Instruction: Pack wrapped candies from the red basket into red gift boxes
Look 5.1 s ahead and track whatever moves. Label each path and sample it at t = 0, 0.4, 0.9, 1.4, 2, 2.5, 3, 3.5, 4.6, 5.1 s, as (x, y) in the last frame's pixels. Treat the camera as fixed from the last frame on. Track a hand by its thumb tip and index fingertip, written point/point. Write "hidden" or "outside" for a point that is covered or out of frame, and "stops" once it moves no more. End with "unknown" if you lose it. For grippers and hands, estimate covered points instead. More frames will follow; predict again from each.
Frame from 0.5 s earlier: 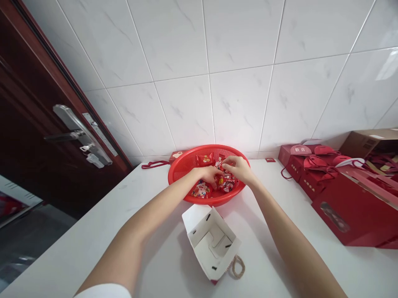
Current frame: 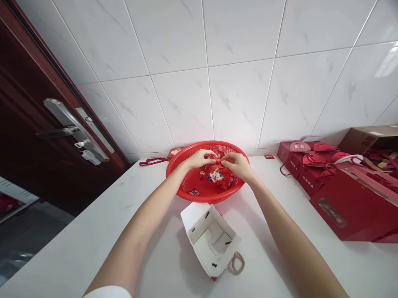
red gift box with twine handles: (211, 242) (211, 242) (211, 242) (211, 242) (211, 242) (211, 242) (211, 242) (211, 242) (211, 252) (213, 250)
handful of red wrapped candies: (219, 162) (219, 161) (223, 160) (225, 157) (225, 157) (224, 158) (226, 156) (216, 164) (196, 248) (202, 264)
small red and white wrapped candy: hidden hidden hidden hidden (203, 171) (207, 171) (203, 151) (202, 170) hidden hidden
left hand: (217, 161)/(217, 161) (219, 154)/(218, 155) (226, 153)/(223, 154) (198, 200)/(199, 191) (207, 165)/(208, 166) (203, 178)/(206, 173) (204, 155)/(203, 155) (201, 174)/(200, 163) (185, 240)/(202, 220) (186, 245)/(201, 214)
right hand: (222, 161)/(221, 163) (220, 161)/(221, 158) (220, 162)/(220, 156) (224, 157)/(225, 152) (224, 158)/(223, 153) (223, 159)/(222, 154) (222, 154)/(221, 153) (214, 160)/(211, 157) (205, 247)/(212, 235) (213, 216)/(218, 223)

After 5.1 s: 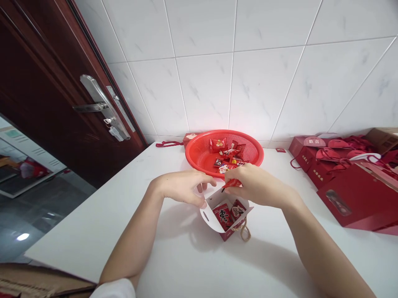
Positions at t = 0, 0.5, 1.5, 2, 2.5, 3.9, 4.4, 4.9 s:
red gift box with twine handles: (226, 216) (225, 217) (228, 214) (236, 220) (235, 220) (236, 212) (238, 213) (258, 215)
handful of red wrapped candies: (229, 210) (234, 220) (234, 220) (234, 220) hidden hidden hidden hidden
left hand: (205, 207)/(216, 187) (204, 208)/(218, 191) (205, 219)/(215, 187) (219, 231)/(229, 221) (231, 227)/(227, 217) (240, 217)/(231, 201) (242, 207)/(236, 191) (270, 240)/(279, 192)
right hand: (229, 188)/(234, 193) (232, 199)/(220, 195) (251, 211)/(249, 202) (258, 210)/(252, 197) (248, 200)/(243, 192) (267, 217)/(259, 208) (274, 194)/(268, 185) (252, 196)/(255, 200)

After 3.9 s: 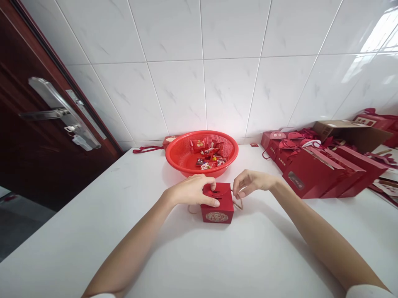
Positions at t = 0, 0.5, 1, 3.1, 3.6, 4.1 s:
red gift box with twine handles: (218, 204) (218, 203) (233, 199) hidden hidden (316, 138)
left hand: (220, 205)/(211, 194) (219, 196)/(215, 183) (237, 212)/(244, 175) (213, 167)/(214, 170) stops
right hand: (241, 200)/(235, 195) (241, 178)/(238, 172) (225, 183)/(229, 186) unknown

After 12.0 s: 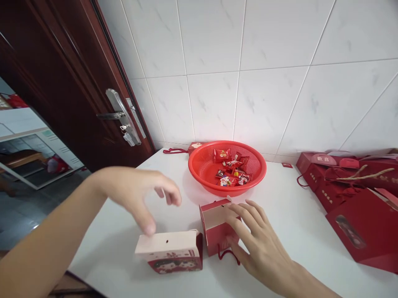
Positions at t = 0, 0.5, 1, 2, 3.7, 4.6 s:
red gift box with red cord handles: (220, 227) (225, 223) (224, 226) (224, 235) (227, 223) (227, 223)
red box with cartoon couple print: (172, 252) (170, 194) (165, 183) (174, 177) stops
handful of red and white wrapped candies: hidden hidden hidden hidden (237, 161) (247, 162)
left hand: (157, 228)/(176, 207) (158, 178)/(158, 177) (200, 171)/(203, 166) (207, 248)/(191, 224) (232, 178)/(231, 173) (243, 186)/(250, 181)
right hand: (235, 230)/(225, 223) (244, 228)/(236, 241) (243, 225)/(239, 235) (241, 249)/(237, 228) (241, 161)/(240, 160) (250, 149)/(248, 154)

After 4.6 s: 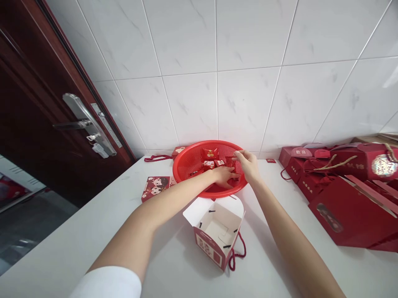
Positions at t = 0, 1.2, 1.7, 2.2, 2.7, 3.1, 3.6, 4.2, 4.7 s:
handful of red and white wrapped candies: (234, 164) (230, 158) (230, 159) (233, 160) (229, 154) (223, 164) (227, 165) (223, 168) (221, 170)
left hand: (232, 188)/(239, 182) (232, 157)/(229, 156) (227, 146)/(226, 153) (225, 158)/(219, 163) (214, 145)/(216, 151) (206, 158)/(210, 164) (207, 163)/(202, 168) (211, 169)/(205, 172) (214, 172)/(209, 177)
right hand: (235, 150)/(234, 155) (225, 161)/(229, 154) (230, 159)/(235, 154) (229, 160)/(235, 155) (234, 147)/(236, 150) (220, 162)/(224, 165) (231, 152)/(234, 152) (217, 175)/(222, 162) (217, 179)/(222, 173)

